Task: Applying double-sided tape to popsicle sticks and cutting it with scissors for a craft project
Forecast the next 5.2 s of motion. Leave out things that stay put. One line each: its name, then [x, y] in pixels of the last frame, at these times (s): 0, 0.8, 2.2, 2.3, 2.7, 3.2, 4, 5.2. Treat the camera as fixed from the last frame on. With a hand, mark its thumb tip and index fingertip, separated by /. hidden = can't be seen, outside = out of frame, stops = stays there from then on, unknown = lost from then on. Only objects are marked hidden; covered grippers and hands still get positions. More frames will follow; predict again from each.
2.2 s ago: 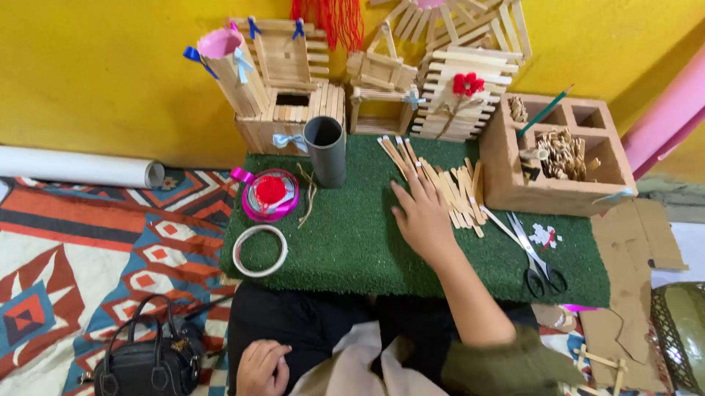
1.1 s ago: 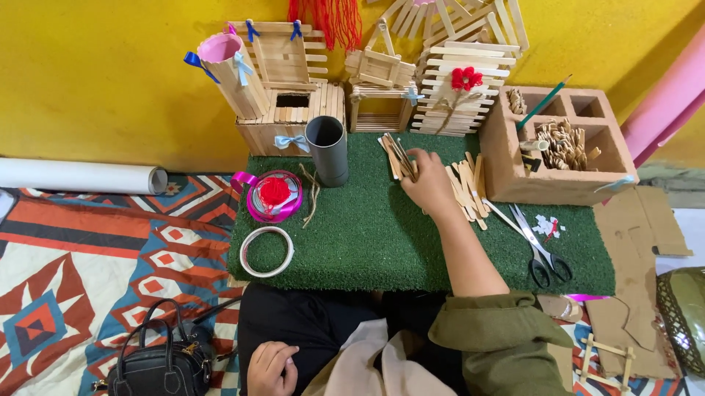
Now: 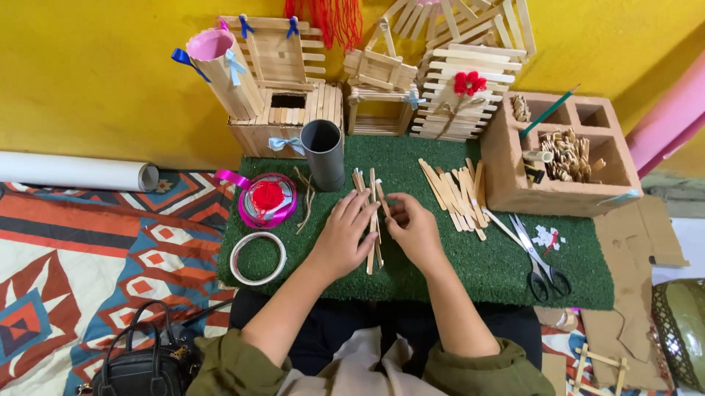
left hand: [376, 231]/[378, 202] [370, 231]/[372, 210] [370, 236]/[381, 209] [370, 237]/[383, 217] [374, 232]/[382, 212] [357, 213]/[359, 226] [376, 255]/[358, 245] [356, 213]/[358, 209]
right hand: [389, 221]/[390, 199] [398, 213]/[400, 214] [394, 220]/[397, 222] [391, 225]/[394, 225] [390, 236]/[393, 226] [379, 245]/[380, 236] [405, 233]/[414, 234] [381, 218]/[385, 220]

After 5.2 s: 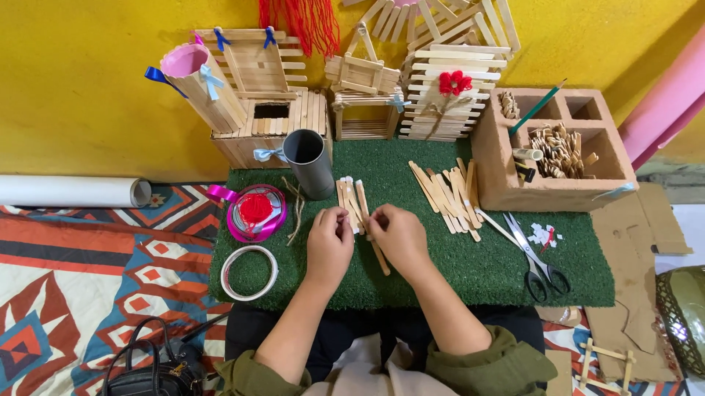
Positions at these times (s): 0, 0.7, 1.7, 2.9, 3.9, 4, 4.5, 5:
white double-sided tape roll: [249, 273] [249, 273] [249, 273] [249, 273] [302, 284] [313, 286] [318, 290] [308, 265]
wooden popsicle stick: hidden hidden hidden [367, 269] [404, 255] stops
wooden popsicle stick: hidden hidden [401, 225] [429, 262] stops
left hand: [345, 221]/[346, 216] [347, 226]/[351, 221] [362, 230]/[363, 215] [369, 263]/[373, 252] [310, 302]/[310, 292] [319, 301]/[322, 285] [321, 304]/[322, 294] [326, 285]/[329, 267]
right hand: [371, 224]/[375, 225] [369, 245]/[368, 234] [423, 246]/[423, 244] [401, 290]/[398, 279] [548, 281]/[564, 269] [540, 284]/[551, 264] [555, 294]/[550, 265] [544, 295]/[550, 259]

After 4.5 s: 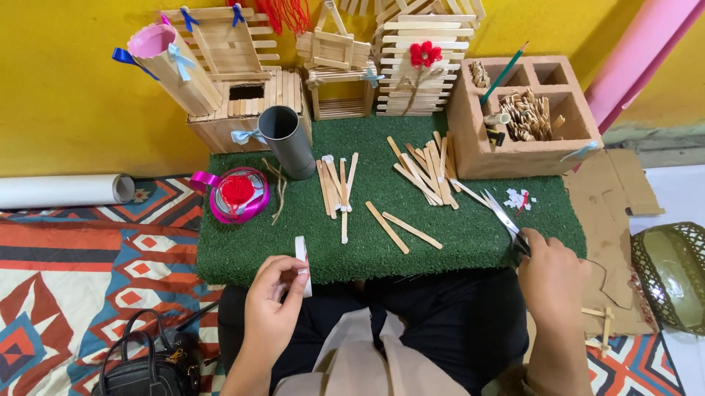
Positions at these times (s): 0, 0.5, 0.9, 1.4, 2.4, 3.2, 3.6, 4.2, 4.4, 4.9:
white double-sided tape roll: [302, 264] [292, 241] [347, 258] [353, 263] [335, 261] [379, 282] [374, 279] [301, 244] stops
black-handled scissors: [512, 231] [506, 229] [404, 269] [394, 275] [464, 239] [458, 237] stops
wooden popsicle stick: [387, 227] [387, 227] [387, 227] [387, 227] [387, 227] [387, 227] [387, 227] [369, 238] [354, 249] [368, 250]
left hand: [306, 279]/[307, 268] [311, 260]/[313, 242] [347, 265]/[351, 252] [355, 284]/[365, 267] [333, 285]/[335, 258] [376, 306]/[380, 279] [376, 305]/[354, 244] [364, 264]/[358, 243] [372, 266]/[371, 270] [377, 271]/[376, 264]
right hand: [533, 260]/[529, 233] [522, 260]/[526, 224] [404, 314]/[409, 268] [417, 303]/[406, 270] [463, 268]/[482, 243] [384, 286]/[387, 278] [399, 268]/[400, 264] [392, 264]/[409, 256] [375, 280]/[386, 271] [383, 283]/[384, 288]

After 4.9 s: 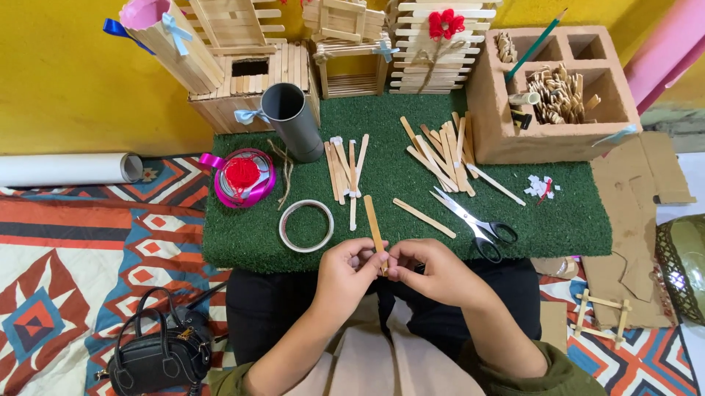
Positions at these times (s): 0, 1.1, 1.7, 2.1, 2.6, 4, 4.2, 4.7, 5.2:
white double-sided tape roll: [306, 225] [306, 225] [306, 225] [306, 225] [306, 225] [309, 223] [322, 232] [352, 244] [359, 251]
black-handled scissors: [473, 222] [473, 222] [473, 222] [473, 222] [473, 222] [477, 226] [466, 225] [393, 248] [393, 251]
wooden popsicle stick: [376, 233] [376, 236] [355, 237] [360, 238] [361, 234] [384, 217] stops
left hand: [384, 256]/[383, 248] [384, 254]/[389, 248] [371, 250]/[374, 247] [379, 257]/[377, 256] [373, 249]/[375, 242] [315, 244]/[310, 216] [325, 248]/[323, 231] [349, 258]/[351, 240] [355, 267]/[360, 248]
right hand: [390, 269]/[391, 273] [393, 280]/[400, 270] [393, 262]/[392, 257] [388, 269]/[390, 264] [393, 259]/[389, 250] [502, 251]/[492, 223] [482, 257]/[476, 223] [418, 282]/[406, 241] [430, 276]/[408, 244]

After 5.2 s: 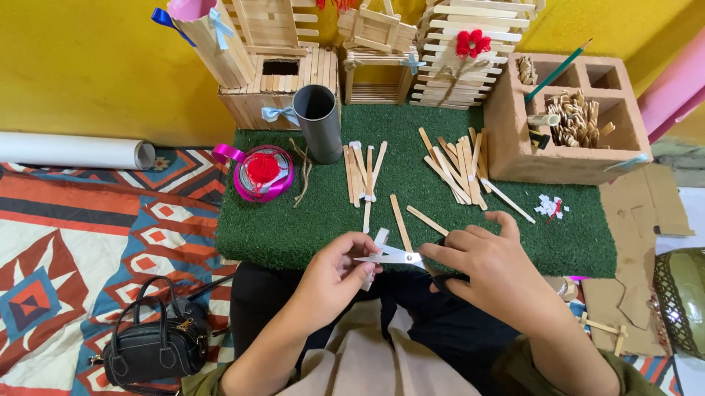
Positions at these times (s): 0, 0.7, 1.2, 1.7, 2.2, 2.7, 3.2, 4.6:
white double-sided tape roll: [374, 256] [374, 257] [355, 247] [376, 259] [321, 229] [327, 227] stops
black-handled scissors: [410, 259] [408, 262] [466, 222] stops
wooden popsicle stick: [401, 224] [401, 224] [401, 224] [401, 224] [398, 224] [377, 240] [390, 250] [378, 257]
left hand: [370, 272]/[377, 253] [371, 280]/[375, 267] [352, 265]/[350, 236] [373, 278]/[374, 244] [341, 251]/[338, 213] [376, 252]/[376, 239] [385, 271]/[387, 262] [374, 259]/[372, 253]
right hand: [443, 285]/[424, 253] [441, 286]/[422, 249] [475, 243]/[478, 220] [398, 255]/[396, 241] [400, 242]/[407, 229] [390, 270]/[398, 257] [396, 250]/[394, 249] [390, 278]/[384, 262]

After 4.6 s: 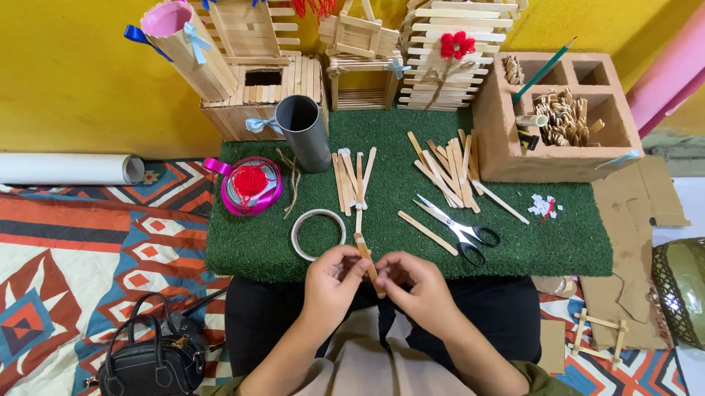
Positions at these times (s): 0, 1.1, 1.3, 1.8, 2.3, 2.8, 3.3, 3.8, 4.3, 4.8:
white double-sided tape roll: [318, 235] [332, 242] [349, 250] [351, 251] [308, 230] stops
wooden popsicle stick: [370, 265] [390, 229] stops
wooden popsicle stick: [427, 232] [427, 232] [427, 232] [427, 232] [425, 229] [402, 264] [402, 274] [404, 280] [373, 265] [358, 251]
left hand: [367, 266]/[365, 259] [339, 266]/[331, 231] [363, 277]/[367, 246] [359, 275]/[366, 264] [322, 255]/[332, 237] [387, 261]/[384, 239] [393, 287]/[397, 280] [391, 296]/[396, 289] [352, 257]/[355, 244] [337, 247]/[339, 242]
right hand: [384, 285]/[377, 268] [426, 248]/[421, 230] [377, 285]/[368, 248] [430, 262]/[420, 236] [429, 237]/[431, 235] [398, 275]/[403, 267] [400, 272]/[403, 270] [442, 253]/[436, 247] [551, 220]/[559, 213] [528, 218]/[532, 200]

